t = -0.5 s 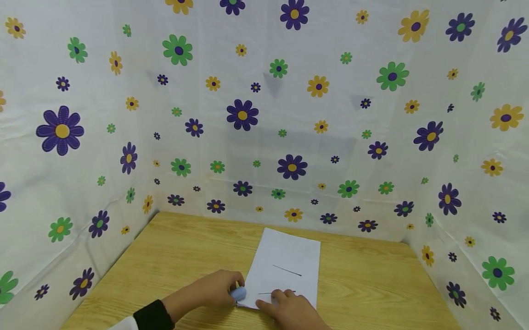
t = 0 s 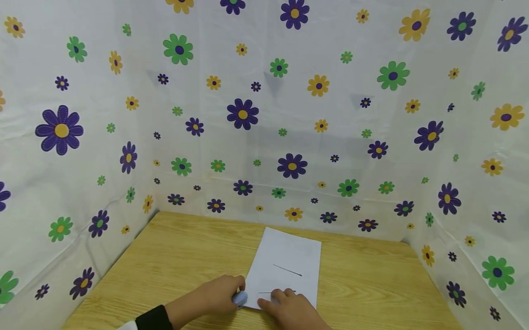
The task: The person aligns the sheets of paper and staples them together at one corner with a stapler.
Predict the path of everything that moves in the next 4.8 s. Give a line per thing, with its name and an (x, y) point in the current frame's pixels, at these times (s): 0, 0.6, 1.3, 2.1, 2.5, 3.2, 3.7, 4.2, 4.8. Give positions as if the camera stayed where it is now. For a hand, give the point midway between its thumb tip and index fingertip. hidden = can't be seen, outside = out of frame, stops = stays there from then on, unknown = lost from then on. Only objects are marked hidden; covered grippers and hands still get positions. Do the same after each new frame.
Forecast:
left hand: (233, 292) (234, 295) (262, 283) (262, 285) (262, 285) (265, 287) (264, 282) (257, 279) (240, 280)
right hand: (252, 311) (253, 311) (256, 307) (295, 276) stops

